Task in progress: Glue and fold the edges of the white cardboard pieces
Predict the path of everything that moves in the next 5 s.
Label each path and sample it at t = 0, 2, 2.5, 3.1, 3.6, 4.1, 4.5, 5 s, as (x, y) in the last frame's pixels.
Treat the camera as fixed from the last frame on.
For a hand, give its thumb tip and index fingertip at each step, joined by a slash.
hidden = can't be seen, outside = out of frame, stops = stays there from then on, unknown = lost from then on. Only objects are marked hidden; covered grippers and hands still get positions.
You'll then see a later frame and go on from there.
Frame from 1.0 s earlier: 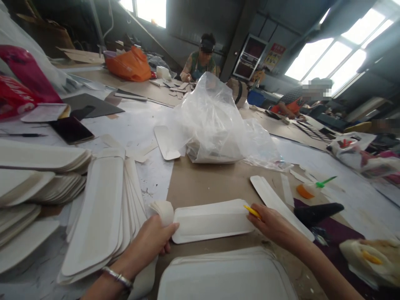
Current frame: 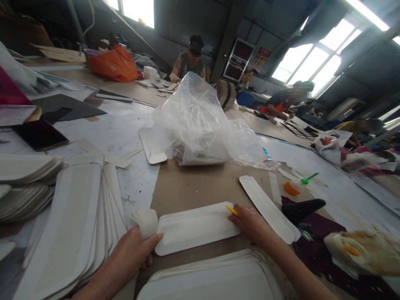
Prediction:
yellow-handled glue brush: (234, 212) (307, 294) (295, 296) (234, 231) (202, 225) (229, 218) (248, 214) (223, 226)
bundle of off-white strips: (146, 224) outside outside (140, 233) (144, 228) stops
white rounded cardboard piece: (198, 227) outside outside (203, 291) stops
single off-white strip: (198, 227) outside outside (203, 293) stops
left hand: (164, 233)/(154, 254) outside outside (161, 237)/(153, 262) (159, 242)/(153, 262) (158, 244)/(153, 266) (160, 242)/(151, 269) (160, 241)/(153, 267)
right hand: (232, 215)/(235, 217) (276, 284)/outside (269, 290)/outside (245, 215)/(230, 218) (193, 214)/(199, 220) (222, 211)/(227, 213) (238, 208)/(240, 211) (217, 218)/(220, 224)

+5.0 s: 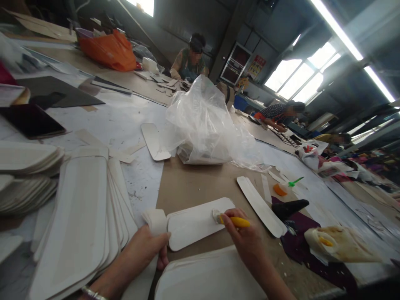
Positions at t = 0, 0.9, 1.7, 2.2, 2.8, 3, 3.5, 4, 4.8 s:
yellow-handled glue brush: (231, 220) (248, 211) (242, 217) (250, 218) (222, 274) (228, 285) (253, 284) (210, 242) (186, 217)
bundle of off-white strips: (156, 223) (156, 222) (157, 223) (136, 230) (151, 290) (150, 290) outside (143, 233) (158, 215)
single off-white strip: hidden hidden hidden hidden (168, 288) (184, 295) (230, 296) (214, 252) (205, 229)
left hand: (174, 234)/(167, 257) (173, 235)/(168, 258) (174, 235)/(168, 257) (161, 238)/(161, 265) outside outside/(198, 289) outside (167, 239)/(165, 244) (172, 228)/(169, 244)
right hand: (227, 213)/(227, 219) (239, 206)/(241, 209) (235, 209)/(237, 214) (229, 217)/(228, 226) (183, 287)/(196, 286) outside/(198, 292) (247, 237)/(240, 238) unknown

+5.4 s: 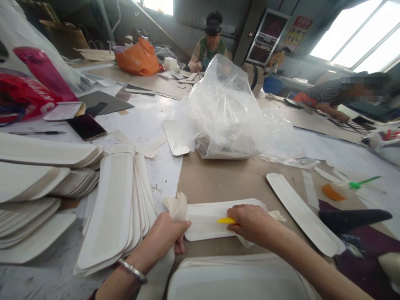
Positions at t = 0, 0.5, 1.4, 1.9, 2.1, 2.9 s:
yellow-handled glue brush: (229, 221) (263, 211) (258, 210) (278, 211) (281, 214) hidden
bundle of off-white strips: (177, 208) (179, 210) (181, 210) (180, 211) (179, 212) (167, 216)
white rounded cardboard piece: (225, 219) (225, 219) (225, 219) (225, 219) (225, 219) (237, 210)
single off-white strip: (241, 235) (226, 221) (228, 222) (228, 222) (228, 222) (237, 210)
right hand: (231, 225)/(233, 224) (260, 213)/(262, 215) (257, 214)/(258, 214) (276, 212)/(275, 218) (276, 213)/(274, 221) (279, 203)/(291, 218)

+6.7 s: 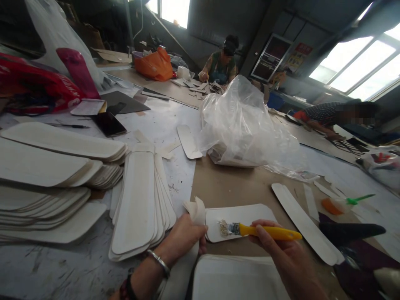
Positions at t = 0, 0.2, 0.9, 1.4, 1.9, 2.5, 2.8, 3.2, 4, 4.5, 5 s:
yellow-handled glue brush: (259, 231) (253, 230) (277, 225) (294, 223) (272, 239) (241, 257) (252, 251) (241, 225) (300, 225) (305, 232) (258, 240)
bundle of off-white strips: (196, 213) (195, 212) (197, 212) (197, 212) (197, 212) (196, 212) (195, 212) (196, 211) (197, 213) (192, 213) (201, 236)
left hand: (206, 231)/(206, 243) (205, 230)/(206, 243) (211, 229)/(206, 245) (212, 229)/(206, 246) (211, 229)/(205, 245) (208, 228)/(205, 246) (207, 229)/(205, 246) (207, 229)/(205, 243) (209, 230)/(206, 244) (206, 227)/(203, 243) (247, 262)/(230, 272)
right hand: (256, 229)/(251, 224) (252, 229)/(248, 225) (275, 221)/(273, 221) (289, 221)/(286, 220) (275, 242)/(264, 241) (248, 261)/(234, 263) (260, 256)/(245, 253) (246, 223)/(242, 223) (296, 223)/(296, 221) (295, 222)/(283, 218) (232, 253)/(230, 246)

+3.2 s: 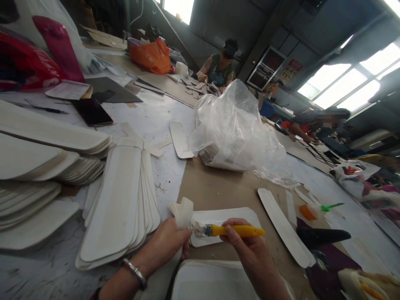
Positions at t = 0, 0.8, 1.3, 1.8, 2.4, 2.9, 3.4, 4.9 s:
yellow-handled glue brush: (227, 231) (282, 231) (287, 239) (245, 251) (279, 281) hidden hidden (202, 213)
bundle of off-white strips: (182, 213) (183, 216) (178, 216) (186, 246) (196, 260) (173, 218) (181, 215) (187, 206)
single off-white strip: hidden hidden hidden (210, 237) (243, 278) hidden hidden (233, 246)
left hand: (192, 233)/(189, 249) (195, 234)/(190, 250) (192, 231)/(187, 248) (234, 277)/(214, 286) outside/(224, 272) (196, 229)/(187, 247) (193, 232)/(189, 248) (198, 220)/(193, 234)
right hand: (232, 228)/(228, 228) (279, 229)/(278, 227) (279, 229)/(267, 224) (218, 267)/(216, 255) (264, 237)/(251, 235) unknown

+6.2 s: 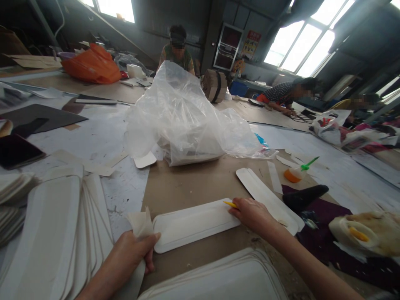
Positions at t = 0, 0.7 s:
yellow-handled glue brush: (232, 205) (249, 200)
right hand: (232, 209)/(235, 210) (242, 201)/(245, 210)

